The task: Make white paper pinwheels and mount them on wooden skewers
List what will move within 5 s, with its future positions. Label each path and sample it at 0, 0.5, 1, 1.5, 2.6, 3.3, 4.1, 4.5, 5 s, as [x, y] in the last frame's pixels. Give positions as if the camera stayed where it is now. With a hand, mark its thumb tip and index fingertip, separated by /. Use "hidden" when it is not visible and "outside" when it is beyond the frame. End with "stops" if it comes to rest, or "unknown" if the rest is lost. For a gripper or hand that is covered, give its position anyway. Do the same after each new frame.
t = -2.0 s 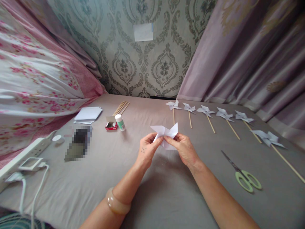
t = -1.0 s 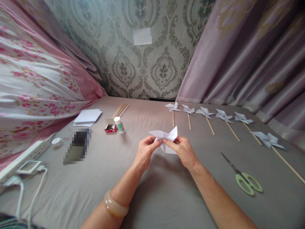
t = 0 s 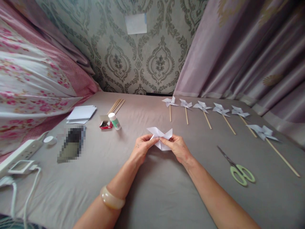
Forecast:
white paper pinwheel: [160, 137] [160, 138] [160, 138] [160, 138] [158, 138] [163, 133] [185, 139] [192, 147] [191, 150]
left hand: [160, 139]/[159, 138] [160, 139]/[158, 139] [160, 139]/[159, 139] [160, 139]/[159, 140] [156, 139]/[155, 136] [158, 136]/[157, 133] [158, 133]/[157, 135] [153, 127]/[151, 130] [138, 123]/[139, 121]
right hand: [159, 139]/[159, 137] [159, 139]/[159, 137] [159, 139]/[159, 137] [159, 139]/[159, 137] [165, 137]/[162, 137] [162, 134]/[163, 133] [184, 139]/[183, 137] [194, 148]/[191, 145] [191, 152]/[190, 148]

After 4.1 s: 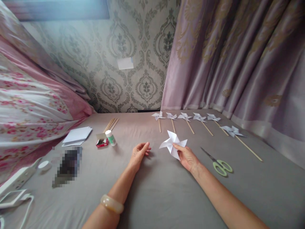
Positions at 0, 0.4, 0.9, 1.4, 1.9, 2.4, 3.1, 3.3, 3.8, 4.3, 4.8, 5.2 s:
white paper pinwheel: [173, 144] [179, 150] [179, 153] [179, 152] [178, 151] [178, 150] [181, 149] [185, 144] [173, 113] [172, 125] stops
wooden skewer: [114, 125] [114, 125] [114, 125] [114, 125] [114, 125] [117, 127] [151, 128] [151, 136] [153, 136] [156, 128] stops
left hand: [150, 142]/[150, 145] [146, 139]/[145, 141] [132, 137]/[134, 136] [127, 128]/[125, 127] [120, 126]/[116, 124] [120, 122]/[119, 123] [153, 119]/[152, 117] [154, 122]/[155, 123] [157, 121]/[156, 120] [164, 124]/[166, 125] [167, 127]/[168, 126] [167, 126]/[168, 127]
right hand: [171, 145]/[171, 143] [180, 149]/[178, 149] [179, 154]/[178, 151] [178, 153]/[177, 152] [178, 151]/[175, 152] [178, 149]/[174, 151] [181, 148]/[178, 148] [184, 144]/[181, 144] [173, 117]/[174, 116] [170, 123]/[170, 126] [172, 125]/[173, 127] [172, 124]/[173, 127]

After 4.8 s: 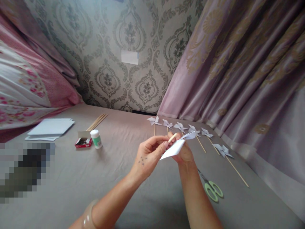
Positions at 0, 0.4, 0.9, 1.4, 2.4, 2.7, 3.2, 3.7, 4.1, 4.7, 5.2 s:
white paper pinwheel: [178, 144] [178, 143] [177, 143] [176, 143] [178, 145] [178, 146] [178, 145] [177, 145] [171, 137] [162, 133] [159, 134]
wooden skewer: [164, 146] [165, 146] [165, 145] [165, 145] [167, 146] [167, 146] [167, 146] [166, 146] [162, 145] [153, 152] [152, 153]
left hand: [172, 143]/[172, 142] [172, 143]/[172, 143] [170, 143]/[171, 143] [171, 143]/[172, 144] [171, 145]/[174, 145] [171, 145]/[174, 144] [170, 146]/[174, 145] [171, 146]/[174, 144] [164, 148]/[168, 141] [160, 143]/[159, 143] [158, 145]/[157, 141]
right hand: [178, 142]/[176, 143] [179, 141]/[177, 143] [179, 141]/[176, 141] [177, 141]/[176, 143] [181, 142]/[180, 142] [180, 142]/[180, 143] [181, 142]/[180, 142] [179, 143]/[180, 142] [173, 139]/[173, 134] [161, 135]/[161, 133] [159, 135]/[158, 134]

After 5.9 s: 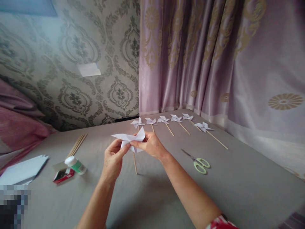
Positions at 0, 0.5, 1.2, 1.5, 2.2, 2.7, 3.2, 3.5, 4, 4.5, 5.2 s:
white paper pinwheel: [130, 140] [130, 140] [130, 139] [130, 139] [130, 141] [133, 144] [134, 143] [133, 142] [133, 142] [150, 126] [152, 124]
wooden skewer: [134, 158] [134, 158] [135, 157] [135, 157] [133, 158] [132, 160] [132, 160] [133, 159] [133, 160] [142, 144] [147, 142]
left hand: [131, 144]/[130, 137] [132, 144]/[132, 138] [132, 143]/[132, 139] [132, 143]/[132, 139] [131, 146]/[132, 143] [134, 149]/[133, 149] [133, 148]/[134, 147] [134, 148]/[133, 149] [133, 146]/[134, 146] [146, 155]/[145, 152] [147, 155]/[148, 157]
right hand: [129, 145]/[132, 139] [129, 146]/[132, 139] [128, 144]/[131, 137] [128, 143]/[131, 139] [128, 145]/[132, 142] [131, 146]/[135, 144] [132, 146]/[135, 144] [131, 146]/[134, 144] [132, 144]/[134, 142] [149, 127]/[149, 125] [159, 121]/[155, 124]

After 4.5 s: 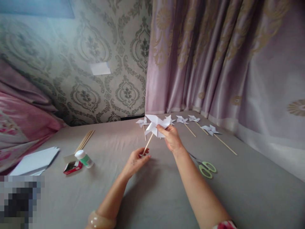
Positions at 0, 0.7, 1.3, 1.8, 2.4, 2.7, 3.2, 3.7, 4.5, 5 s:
left hand: [152, 154]/[150, 150] [153, 154]/[153, 156] [150, 153]/[151, 155] [148, 152]/[150, 153] stops
right hand: [156, 126]/[156, 124] [166, 120]/[161, 123] [174, 125]/[169, 115] [161, 138]/[155, 135] [160, 150]/[152, 149] [168, 132]/[166, 121] [168, 138]/[162, 130] [166, 136]/[162, 131] [163, 132]/[161, 127] [164, 134]/[162, 127]

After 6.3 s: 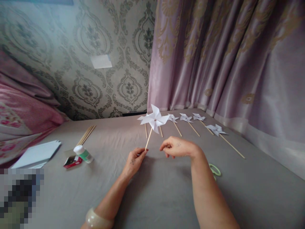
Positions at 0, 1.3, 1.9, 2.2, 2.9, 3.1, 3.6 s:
white paper pinwheel: [155, 120] [155, 119] [134, 115] [136, 116] [160, 118] [182, 119] [206, 126]
wooden skewer: [149, 137] [150, 137] [139, 134] [140, 135] [165, 138] [190, 139] [215, 142]
left hand: [148, 151]/[150, 151] [148, 151]/[150, 151] [146, 147]/[147, 148] [148, 150]/[147, 149] [160, 159]/[158, 156] [157, 157]/[155, 155] [158, 157]/[155, 156]
right hand: [166, 147]/[160, 147] [166, 131]/[164, 126] [146, 144]/[143, 147] [142, 143]/[143, 143] [167, 147]/[165, 146] [193, 147]/[190, 146] [221, 150]/[218, 150]

